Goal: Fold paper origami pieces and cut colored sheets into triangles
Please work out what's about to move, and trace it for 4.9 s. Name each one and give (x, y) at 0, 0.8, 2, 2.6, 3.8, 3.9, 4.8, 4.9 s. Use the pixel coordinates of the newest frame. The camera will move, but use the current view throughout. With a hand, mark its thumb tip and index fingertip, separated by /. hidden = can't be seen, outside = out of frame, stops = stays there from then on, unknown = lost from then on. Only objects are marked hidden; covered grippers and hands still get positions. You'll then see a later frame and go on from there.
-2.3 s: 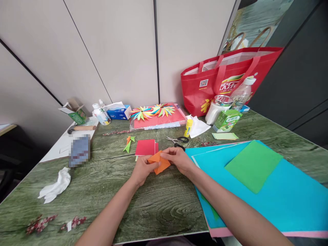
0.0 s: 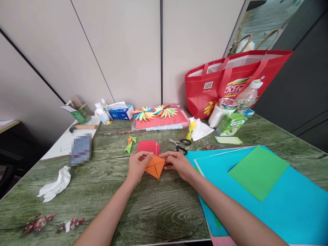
orange origami paper: (156, 166) (158, 159) (155, 154) (154, 154) (156, 152) (157, 151) (161, 153) (161, 154)
left hand: (154, 154)/(154, 156) (160, 161)/(158, 156) (156, 156)/(157, 152) (154, 155)/(155, 151) (159, 159)/(159, 148) (158, 158)/(158, 148) (156, 155)/(156, 152) (156, 155)/(155, 153)
right hand: (165, 160)/(159, 157) (162, 157)/(162, 154) (158, 164)/(154, 164) (159, 164)/(155, 163) (160, 160)/(159, 161) (161, 158)/(162, 158) (162, 156)/(159, 154) (162, 156)/(159, 155)

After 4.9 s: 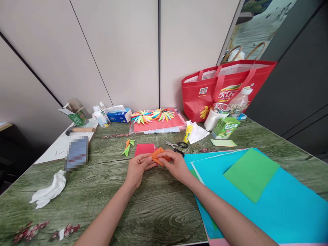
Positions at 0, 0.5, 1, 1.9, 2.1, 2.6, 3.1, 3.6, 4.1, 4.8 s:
left hand: (154, 158)/(153, 156) (155, 160)/(152, 153) (154, 160)/(153, 161) (156, 160)/(152, 153) (156, 160)/(153, 156) (155, 160)/(153, 157) (156, 160)/(153, 157) (157, 162)/(155, 158) (157, 162)/(155, 158) (158, 164)/(157, 160)

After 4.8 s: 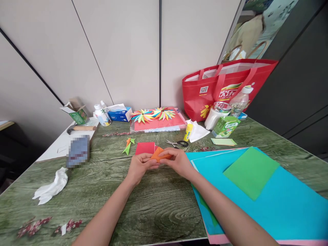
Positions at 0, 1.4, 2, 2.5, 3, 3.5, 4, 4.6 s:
orange origami paper: (159, 154) (156, 151) (156, 150) (158, 151) (161, 154) (158, 153) (157, 161) (152, 159)
left hand: (159, 161)/(157, 158) (153, 155)/(151, 153) (153, 156)/(151, 153) (156, 157)/(154, 154) (158, 160)/(157, 157) (156, 158)/(154, 156) (158, 160)/(157, 156) (156, 156)/(156, 157)
right hand: (159, 161)/(159, 158) (159, 158)/(163, 156) (160, 156)/(165, 152) (158, 160)/(162, 144) (157, 161)/(159, 150) (161, 161)/(160, 150) (167, 148)/(164, 147) (158, 159)/(157, 157)

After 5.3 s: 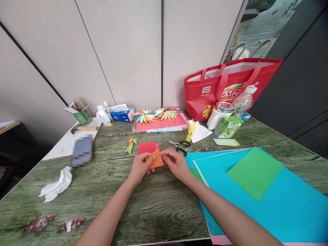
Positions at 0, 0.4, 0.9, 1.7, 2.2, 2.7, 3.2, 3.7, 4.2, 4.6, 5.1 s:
orange origami paper: (156, 160) (155, 162) (158, 151) (155, 150) (154, 154) (153, 152) (153, 152) (153, 152) (153, 152) (153, 153) (156, 156)
left hand: (158, 156)/(158, 160) (159, 158)/(158, 156) (159, 161)/(158, 153) (157, 157)/(154, 154) (156, 157)/(155, 147) (154, 155)/(152, 150) (154, 155)/(152, 150) (154, 154)/(152, 150) (154, 154)/(151, 150) (155, 155)/(153, 151) (158, 158)/(156, 154)
right hand: (163, 156)/(158, 155) (161, 163)/(158, 160) (163, 156)/(163, 154) (161, 159)/(161, 156) (159, 162)/(160, 157) (161, 159)/(160, 155) (162, 158)/(161, 154) (161, 157)/(161, 154) (162, 159)/(161, 152) (162, 158)/(162, 154) (159, 162)/(161, 160)

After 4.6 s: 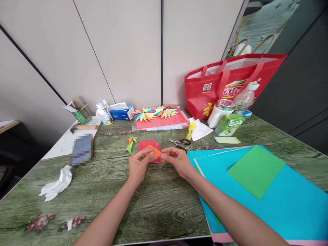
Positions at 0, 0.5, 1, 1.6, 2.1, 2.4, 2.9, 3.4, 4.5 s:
orange origami paper: (153, 152) (156, 155) (155, 153) (156, 155) (157, 156) (157, 156) (155, 156) (157, 157) (161, 161)
left hand: (155, 154)/(153, 150) (158, 156)/(156, 152) (159, 156)/(160, 155) (163, 161)/(161, 157) (161, 157)/(159, 157) (161, 158)/(159, 158) (159, 157)/(159, 159) (162, 159)/(161, 160) (162, 162)/(161, 161)
right hand: (162, 157)/(162, 153) (159, 161)/(161, 159) (161, 159)/(162, 157) (161, 161)/(161, 160) (160, 163)/(160, 160) (160, 163)/(159, 160) (160, 164)/(162, 160) (157, 165)/(162, 165) (160, 160)/(163, 158)

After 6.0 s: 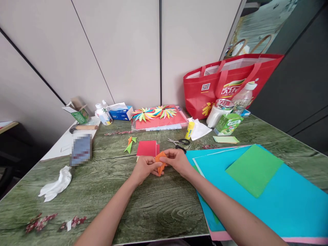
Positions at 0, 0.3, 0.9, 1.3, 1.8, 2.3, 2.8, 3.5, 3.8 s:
left hand: (164, 163)/(162, 168) (162, 159)/(162, 160) (161, 159)/(157, 154) stops

